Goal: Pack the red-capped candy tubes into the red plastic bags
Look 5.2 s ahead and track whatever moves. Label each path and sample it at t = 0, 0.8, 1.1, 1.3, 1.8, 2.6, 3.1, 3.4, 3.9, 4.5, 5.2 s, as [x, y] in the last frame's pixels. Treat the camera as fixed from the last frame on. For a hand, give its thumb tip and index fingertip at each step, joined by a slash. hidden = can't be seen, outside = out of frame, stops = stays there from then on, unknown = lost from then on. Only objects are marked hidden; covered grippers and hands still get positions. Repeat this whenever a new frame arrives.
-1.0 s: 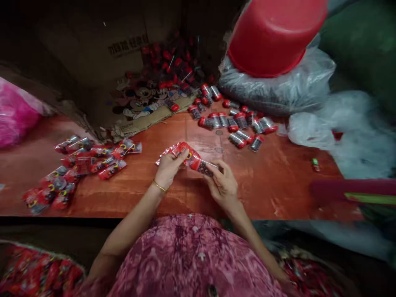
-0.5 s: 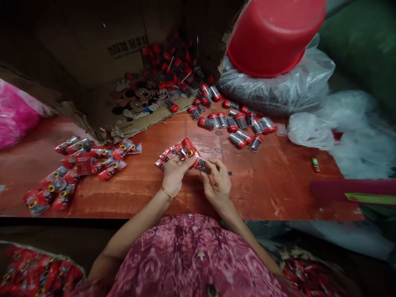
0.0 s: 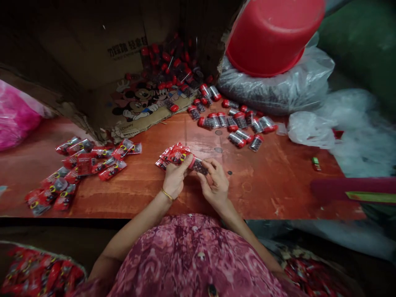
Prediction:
red-capped candy tube: [198, 165] [186, 162] hidden hidden hidden hidden hidden hidden hidden hidden hidden
red printed plastic bag: [184, 157] [182, 159] [164, 158] [151, 162] [144, 168] stops
red-capped candy tube: [237, 140] [237, 140] [237, 140] [237, 140] [220, 145] [216, 148] [216, 148] [218, 147] [213, 152] [205, 166] [195, 159]
left hand: [193, 156]/[192, 158] [190, 157]/[195, 165] [178, 163]/[181, 163] [164, 165]/[165, 167] [121, 176]/[114, 181] [185, 154]/[188, 152] [197, 156]/[194, 158] [193, 152]/[190, 158] [188, 149]/[187, 153] [193, 152]/[192, 153] [198, 154]/[194, 154]
right hand: [201, 174]/[201, 161] [193, 167]/[194, 168] [171, 170]/[180, 170] [164, 168]/[172, 163] [221, 150]/[215, 142] [192, 156]/[192, 154] [197, 157]/[200, 168] [204, 149]/[201, 158] [213, 156]/[215, 155] [209, 167]/[208, 165] [197, 163]/[195, 163]

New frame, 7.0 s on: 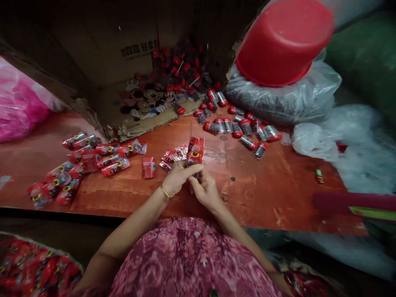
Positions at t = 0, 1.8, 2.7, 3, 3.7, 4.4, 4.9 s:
red printed plastic bag: [196, 152] hidden [127, 165] stops
red-capped candy tube: [211, 127] [211, 127] [220, 156] [220, 156] [225, 154] [222, 154] [220, 177]
right hand: [190, 175]/[190, 174] [202, 163]/[202, 168] [223, 161]/[222, 151] [218, 164]/[213, 159] [203, 159]/[201, 170] [219, 156]/[219, 144] [228, 177]/[221, 175]

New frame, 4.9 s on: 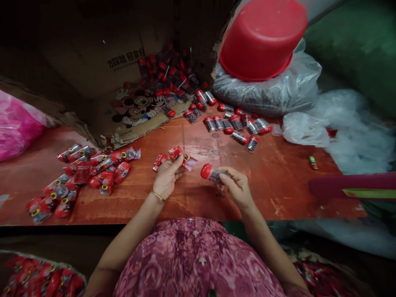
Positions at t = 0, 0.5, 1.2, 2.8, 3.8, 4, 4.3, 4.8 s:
red-capped candy tube: [212, 174] [200, 173] [192, 166] hidden hidden hidden hidden hidden
red printed plastic bag: [183, 158] [184, 157] [179, 156] [122, 174] [121, 171] stops
red-capped candy tube: [210, 124] [210, 124] [210, 124] [207, 132] [213, 150] stops
left hand: [185, 155]/[185, 159] [190, 160]/[188, 159] [191, 159]/[189, 162] [133, 180]/[121, 189] [178, 150]/[179, 149] [181, 151]/[180, 145] [186, 152]/[190, 161] [185, 150]/[184, 154]
right hand: [219, 173]/[213, 173] [205, 172]/[201, 174] [193, 167]/[190, 165] [205, 139]/[202, 135] [194, 158]/[191, 156] [188, 153]/[185, 155] [195, 154]/[194, 163] [206, 153]/[213, 147]

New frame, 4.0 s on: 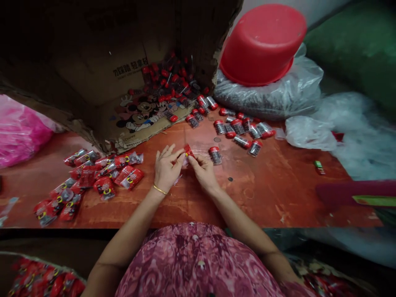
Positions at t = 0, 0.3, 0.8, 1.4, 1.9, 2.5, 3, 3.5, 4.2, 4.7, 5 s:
red-capped candy tube: [215, 155] [215, 155] [216, 155] [207, 178] [199, 172] [184, 170] hidden hidden hidden hidden hidden
red printed plastic bag: [188, 153] [188, 155] [183, 159] [188, 163] [187, 159] [177, 160] [147, 170] hidden hidden hidden hidden
red-capped candy tube: [242, 142] [242, 142] [242, 142] [242, 142] [242, 142] [242, 142] [242, 142] [234, 144] [220, 156] stops
red printed plastic bag: hidden hidden hidden hidden hidden hidden hidden hidden hidden [177, 158] [186, 159]
left hand: [182, 155]/[181, 150] [187, 157]/[191, 166] [186, 155]/[185, 159] [189, 159]/[189, 163] [196, 164]/[191, 162] [188, 162]/[189, 164] [157, 173]/[159, 177] unknown
right hand: [190, 157]/[186, 160] [196, 159]/[196, 168] [208, 158]/[214, 151] [211, 179]/[205, 179] [202, 173]/[197, 170] [191, 173]/[189, 171] [176, 174]/[183, 174] [232, 147]/[230, 142] [201, 166]/[196, 162] [195, 165]/[191, 165] [194, 158]/[194, 169]

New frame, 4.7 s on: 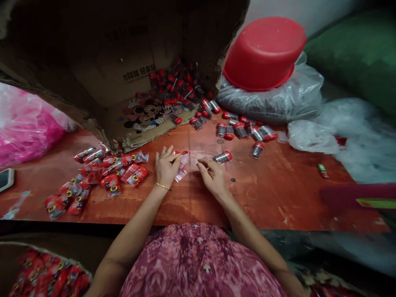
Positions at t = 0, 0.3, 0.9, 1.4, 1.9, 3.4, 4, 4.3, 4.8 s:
red-capped candy tube: [223, 158] [223, 158] [227, 154] [229, 160] [220, 173] [198, 171] hidden hidden hidden
red printed plastic bag: [181, 158] [190, 158] [191, 159] [191, 160] [192, 162] [190, 162] [133, 159] hidden hidden
red-capped candy tube: [257, 150] [257, 150] [257, 150] [257, 150] [257, 150] [257, 150] [257, 150] [258, 149] [220, 160]
left hand: [182, 157]/[183, 154] [189, 162]/[185, 154] [193, 158]/[190, 161] [193, 159]/[191, 162] [192, 159]/[193, 164] [199, 168]/[198, 169] [135, 159]/[143, 163] [92, 156]/[107, 154] [178, 161]/[178, 159]
right hand: [199, 164]/[195, 164] [199, 157]/[198, 167] [213, 153]/[213, 158] [220, 162]/[230, 156] [231, 173]/[224, 170] [202, 173]/[200, 175] [202, 162]/[200, 170] [248, 152]/[256, 146] [218, 165]/[218, 159]

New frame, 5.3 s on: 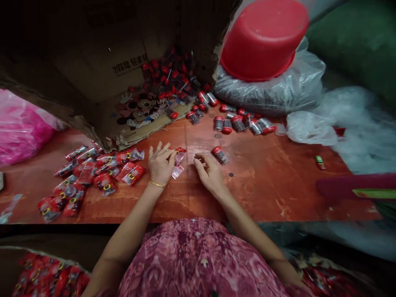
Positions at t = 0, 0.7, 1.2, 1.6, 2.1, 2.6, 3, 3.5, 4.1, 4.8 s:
red-capped candy tube: [220, 155] [220, 155] [220, 159] [206, 174] [205, 175] [202, 171] [193, 169] hidden hidden hidden
red printed plastic bag: [179, 154] [188, 160] [187, 158] [187, 162] [189, 164] [188, 162] [184, 163] [182, 162] [85, 165] hidden
red-capped candy tube: [218, 124] [218, 124] [218, 124] [218, 124] [218, 124] [218, 124] [218, 124] [218, 124] [215, 125] [213, 152]
left hand: [177, 153]/[179, 152] [192, 161]/[190, 163] [187, 157]/[186, 161] [189, 161]/[189, 164] [192, 164]/[193, 166] [201, 168]/[198, 167] [195, 164]/[192, 165] [193, 163]/[192, 167] [84, 163]/[92, 167] [174, 154]/[172, 155]
right hand: [195, 160]/[192, 158] [197, 159]/[196, 170] [224, 164]/[220, 157] [216, 175]/[206, 173] [213, 174]/[204, 173] [212, 169]/[206, 166] [201, 169]/[196, 166] [190, 170]/[192, 173] [214, 131]/[215, 122] [207, 160]/[209, 150]

